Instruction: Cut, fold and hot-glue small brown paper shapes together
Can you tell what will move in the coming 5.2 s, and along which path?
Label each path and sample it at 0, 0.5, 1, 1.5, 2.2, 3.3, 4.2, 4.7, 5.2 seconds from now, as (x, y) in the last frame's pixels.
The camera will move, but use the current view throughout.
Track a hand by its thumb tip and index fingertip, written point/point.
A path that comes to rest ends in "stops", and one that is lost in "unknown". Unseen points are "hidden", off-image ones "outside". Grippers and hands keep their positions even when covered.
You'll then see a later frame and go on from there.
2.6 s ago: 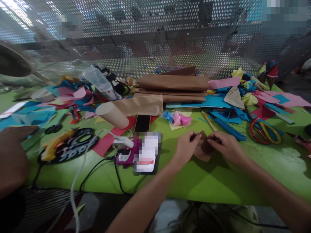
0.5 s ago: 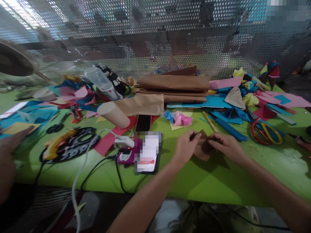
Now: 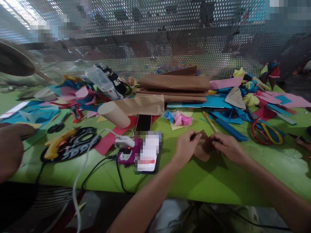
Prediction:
small folded brown paper piece: (204, 146) (204, 145) (204, 145) (203, 144) (203, 136) stops

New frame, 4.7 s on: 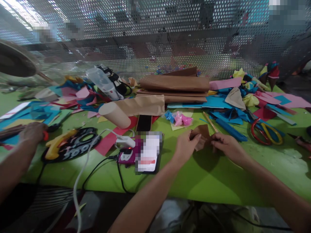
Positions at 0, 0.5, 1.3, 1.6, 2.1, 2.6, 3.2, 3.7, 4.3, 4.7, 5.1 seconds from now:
small folded brown paper piece: (203, 137) (202, 136) (201, 135) (201, 134) (201, 134) (203, 138) (202, 136) (203, 137) (204, 138) (206, 141) (205, 147)
left hand: (200, 135)/(201, 135) (200, 135)/(200, 136) (199, 134)/(199, 135) (198, 133)/(199, 134) (198, 133)/(199, 133) (201, 137)/(202, 138) (200, 135)/(200, 136) (201, 137)/(202, 137) (201, 137)/(202, 138) (204, 141)/(204, 142) (206, 140)/(207, 138)
right hand: (211, 142)/(210, 145) (210, 141)/(210, 145) (210, 142)/(209, 144) (211, 141)/(210, 142) (210, 141)/(210, 142) (209, 138)/(210, 141) (211, 139)/(210, 140) (210, 141)/(209, 142) (210, 139)/(210, 140) (212, 134)/(212, 134) (210, 139)/(210, 140)

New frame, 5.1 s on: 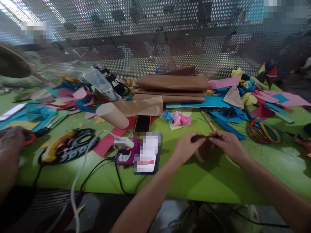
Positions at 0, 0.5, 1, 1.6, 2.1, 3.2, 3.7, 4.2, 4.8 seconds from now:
small folded brown paper piece: (204, 147) (203, 147) (202, 147) (201, 146) (202, 146) (197, 140) (197, 142) (205, 152) (216, 161)
left hand: (205, 139)/(205, 137) (201, 137)/(202, 140) (201, 136)/(201, 139) (200, 136)/(200, 138) (200, 137)/(201, 139) (197, 131)/(197, 132) (197, 132)/(198, 133) (205, 143)/(211, 141) (207, 153)/(217, 151)
right hand: (209, 138)/(208, 140) (206, 140)/(207, 141) (206, 141)/(207, 143) (208, 141)/(207, 143) (207, 140)/(207, 142) outside (219, 170)/(211, 152) (265, 210)/(258, 202) (225, 154)/(228, 161)

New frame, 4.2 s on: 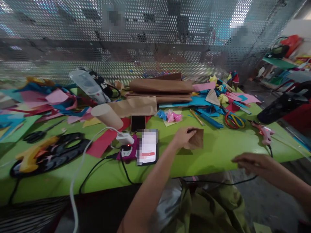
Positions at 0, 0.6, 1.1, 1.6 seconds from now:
small folded brown paper piece: (196, 138) (205, 144) (203, 144) (202, 145)
left hand: (196, 131)/(199, 130) (198, 139)/(205, 137) (193, 145)/(204, 143) (194, 149)/(202, 147)
right hand: (237, 166)/(233, 165) (210, 138)/(213, 143) (268, 135)/(271, 138) unknown

